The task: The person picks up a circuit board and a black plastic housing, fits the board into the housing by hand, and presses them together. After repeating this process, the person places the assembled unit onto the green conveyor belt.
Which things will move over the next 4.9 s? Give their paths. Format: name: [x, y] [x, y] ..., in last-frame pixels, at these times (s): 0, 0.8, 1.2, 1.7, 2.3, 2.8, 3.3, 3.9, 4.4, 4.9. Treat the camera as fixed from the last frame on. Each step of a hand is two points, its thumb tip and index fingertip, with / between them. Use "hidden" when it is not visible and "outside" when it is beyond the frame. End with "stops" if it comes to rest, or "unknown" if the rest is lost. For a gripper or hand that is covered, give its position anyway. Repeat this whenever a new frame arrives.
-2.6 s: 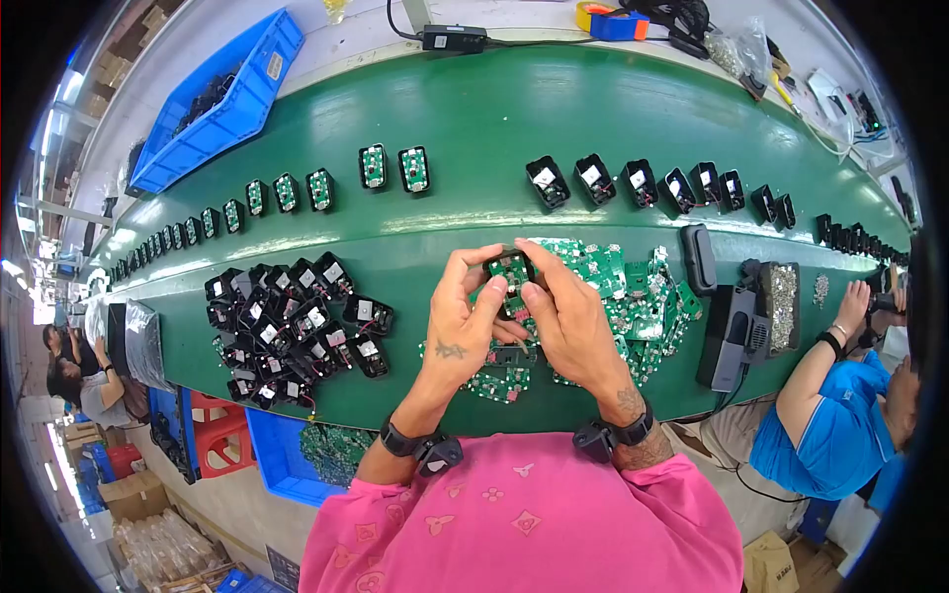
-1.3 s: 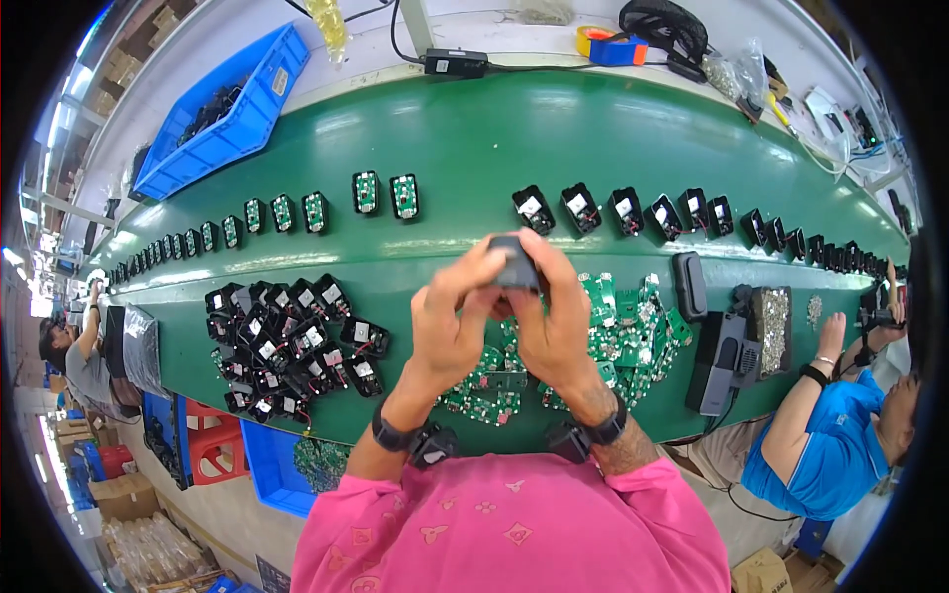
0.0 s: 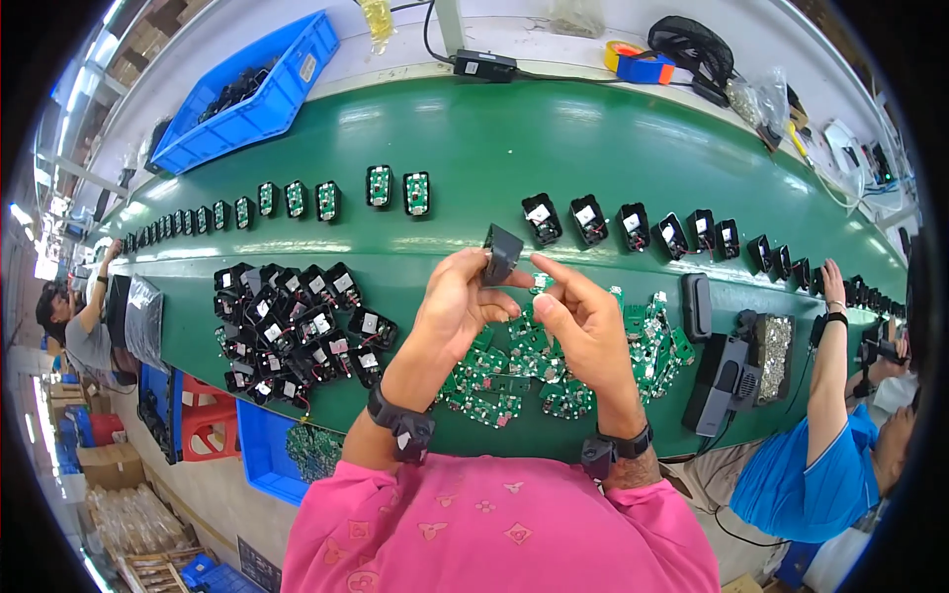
black housing with green circuit board: [501, 255] [461, 199] [430, 198] stops
black plastic housing: [541, 219] [541, 219] [539, 209] [505, 284] [477, 294] [452, 294] [408, 307] [439, 322] [383, 306] [398, 303]
green circuit board: hidden [539, 284] [538, 285] [564, 282] [515, 316] [519, 315] [517, 317] [503, 331] [491, 315] [495, 319]
left hand: [474, 245]/[498, 250] [450, 187]/[444, 167] [548, 237]/[537, 187] [507, 292]/[530, 296] [510, 324]/[517, 319] [513, 326]/[517, 316] [500, 334]/[485, 270] [514, 343]/[511, 290] [491, 324]/[474, 270] [489, 330]/[479, 273]
right hand: [536, 303]/[530, 262] [555, 296]/[561, 267] [551, 292]/[554, 274] [576, 281]/[570, 268] [533, 313]/[533, 299] [537, 314]/[539, 303] [534, 316]/[538, 304] [516, 328]/[512, 321] [510, 321]/[513, 322] [511, 329]/[516, 328]

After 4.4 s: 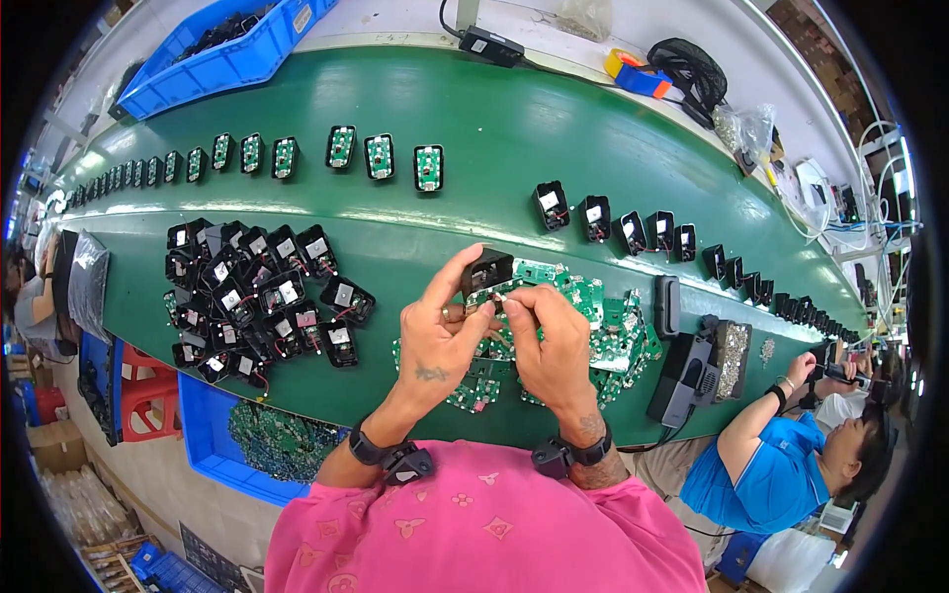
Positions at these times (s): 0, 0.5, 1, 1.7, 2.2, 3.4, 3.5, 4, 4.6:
black plastic housing: [488, 273] [492, 279] [482, 270] [496, 288] [502, 287] [499, 289] [498, 288] [512, 316] [441, 181]
green circuit board: [491, 296] [496, 300] [490, 288] [501, 318] [503, 300] [497, 295] [496, 293] [465, 229] [440, 181]
left hand: [488, 305]/[476, 248] [486, 312]/[485, 252] [487, 299]/[476, 249] [481, 320]/[492, 269] [482, 311]/[487, 260] [482, 294]/[482, 266] [479, 294]/[480, 266] [497, 324]/[505, 310] [428, 172]/[422, 152]
right hand: [510, 304]/[512, 305] [509, 313]/[514, 312] [518, 297]/[522, 296] [506, 316]/[521, 332] [510, 299]/[520, 317] [495, 293]/[493, 258] [491, 297]/[493, 262] [497, 330]/[506, 301] [532, 306]/[538, 288]

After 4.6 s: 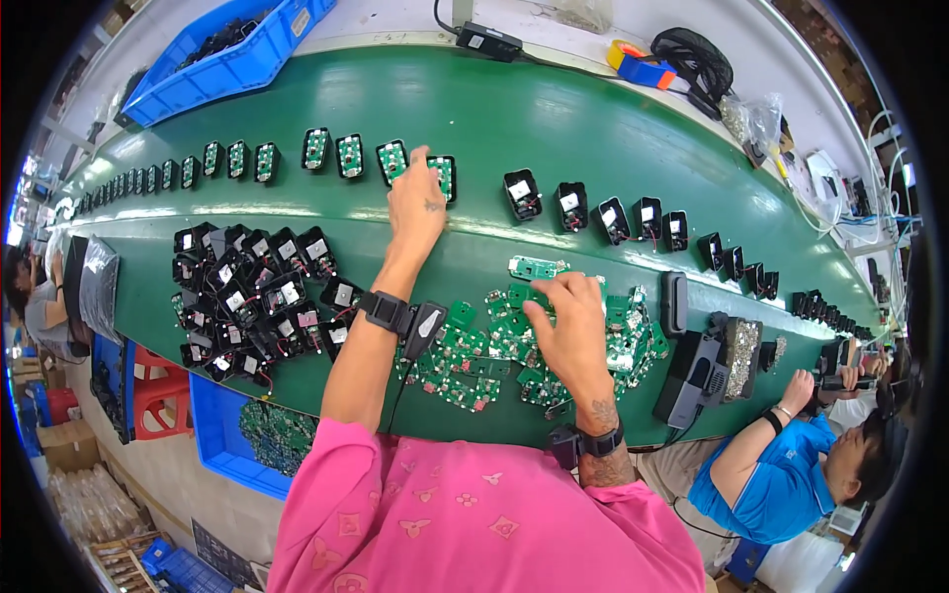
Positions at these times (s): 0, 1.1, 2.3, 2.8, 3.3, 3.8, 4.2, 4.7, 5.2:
black plastic housing: [443, 178] [420, 174] stops
green circuit board: [442, 178] [420, 174] stops
black plastic housing: [522, 194] [484, 288] [488, 325] [510, 300] [519, 300] [521, 294] [521, 302] [522, 302] [508, 287]
green circuit board: [558, 408] [557, 412] [505, 319] [504, 326] [506, 321] [516, 315] [513, 327] [510, 336] [503, 314]
left hand: [431, 169]/[425, 149] [451, 269]/[485, 270] [519, 356]/[518, 313] [511, 335]/[515, 294] [509, 340]/[512, 291] [498, 334]/[508, 273] [504, 343]/[515, 283] [499, 345]/[527, 292] [495, 329]/[496, 266]
right hand: [537, 304]/[543, 285] [571, 423]/[584, 409] [534, 346]/[533, 331] [535, 349]/[529, 330] [525, 320]/[524, 311] [524, 334]/[531, 335] [530, 345]/[536, 347] [527, 351]/[535, 350] [518, 333]/[525, 336]

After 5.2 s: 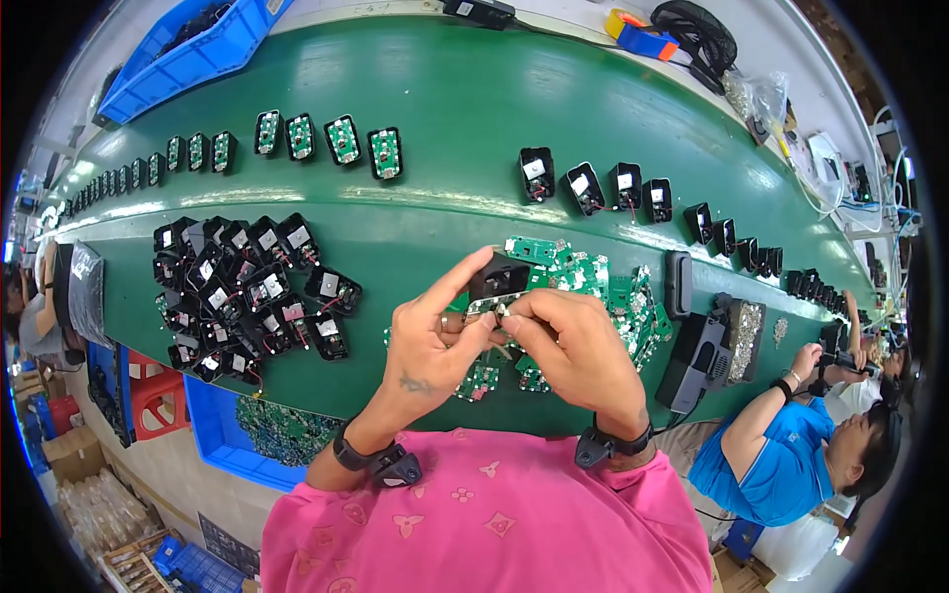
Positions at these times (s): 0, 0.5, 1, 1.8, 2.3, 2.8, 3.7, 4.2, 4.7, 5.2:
black plastic housing: [500, 279] [501, 286] [498, 284] [487, 276] [482, 271] [465, 282] [484, 279] [486, 287] [474, 260] [428, 142]
green circuit board: [495, 304] [494, 311] [495, 311] [490, 301] [481, 298] [490, 302] [485, 282] [485, 289] [474, 263] [427, 142]
left hand: [488, 318]/[486, 250] [481, 321]/[487, 249] [481, 329]/[489, 254] [474, 318]/[472, 250] [476, 317]/[471, 250] [463, 316]/[472, 261] [472, 281]/[469, 246] [475, 282]/[477, 252] [458, 253]/[456, 223] [418, 129]/[404, 101]
right hand: [513, 322]/[520, 324] [511, 326]/[517, 331] [508, 325]/[514, 330] [499, 313]/[505, 321] [499, 289]/[503, 294] [491, 288]/[495, 303] [493, 289]/[517, 312] [496, 293]/[492, 238] [479, 257]/[479, 218] [480, 358]/[486, 340]

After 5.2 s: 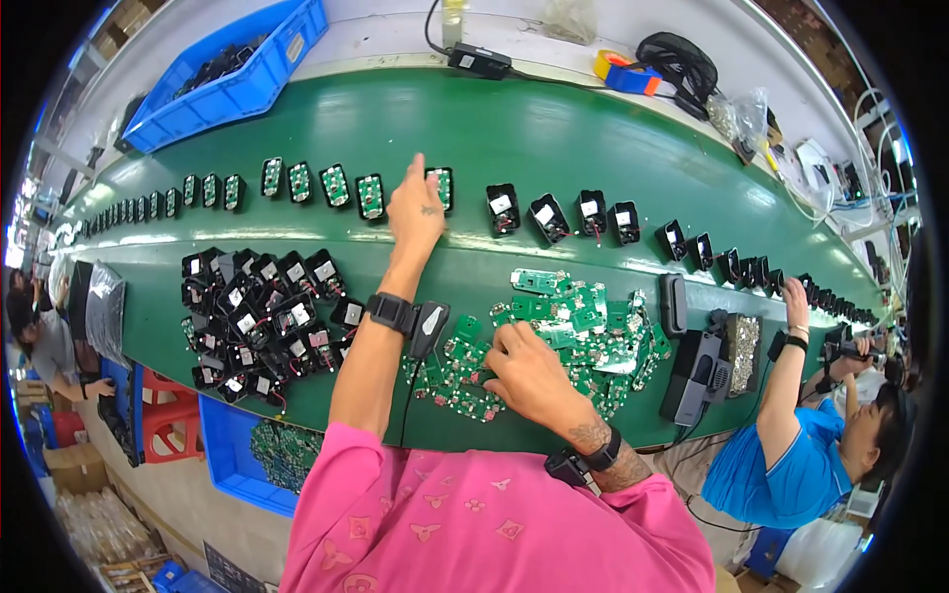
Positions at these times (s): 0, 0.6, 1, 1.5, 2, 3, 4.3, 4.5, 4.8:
black plastic housing: [440, 188] [406, 189] stops
green circuit board: [439, 188] [406, 189] stops
black plastic housing: [503, 208] [534, 234] [521, 238] [501, 278] [460, 299] [401, 289] [478, 320] [484, 318] [496, 327]
green circuit board: hidden [549, 327] [557, 289] [526, 306] [523, 323] [480, 304] [496, 330] [494, 324] [503, 331]
left hand: [432, 176]/[418, 150] [498, 220]/[505, 213] [508, 254]/[501, 215] [497, 295]/[485, 239] [473, 315]/[493, 301] [483, 325]/[486, 299] [508, 341]/[515, 290] [510, 342]/[509, 293] [495, 344]/[496, 285]
right hand: [491, 383]/[497, 366] [554, 318]/[558, 316] [563, 280]/[563, 281] [534, 299]/[533, 297] [536, 313]/[531, 310] [499, 325]/[497, 309] [505, 324]/[495, 320] [508, 328]/[506, 323] [524, 339]/[527, 336]

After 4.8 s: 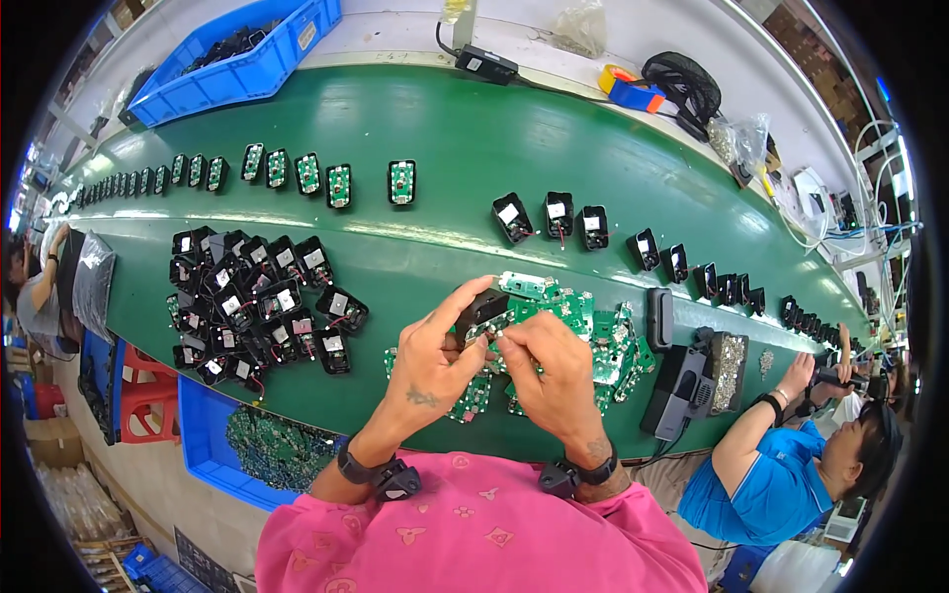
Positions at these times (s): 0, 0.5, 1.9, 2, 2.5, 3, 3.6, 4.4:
black plastic housing: [482, 313] [508, 332] [488, 356] [475, 365] [471, 352] [475, 332] [472, 329] [502, 365]
green circuit board: [488, 329] [513, 342] [494, 371] [491, 372] [476, 372] [473, 365] [474, 333] hidden
left hand: [478, 342]/[483, 283] [498, 361]/[522, 298] [488, 391]/[487, 330] [481, 399]/[478, 345] [461, 385]/[465, 332] [450, 352]/[459, 310] [459, 339]/[461, 312] [480, 371]/[491, 355]
right hand: [508, 338]/[512, 336] [527, 362]/[534, 360] [513, 383]/[518, 384] [504, 381]/[512, 369] [466, 381]/[475, 382] [475, 363]/[484, 380] [472, 340]/[480, 310] [489, 363]/[509, 334]

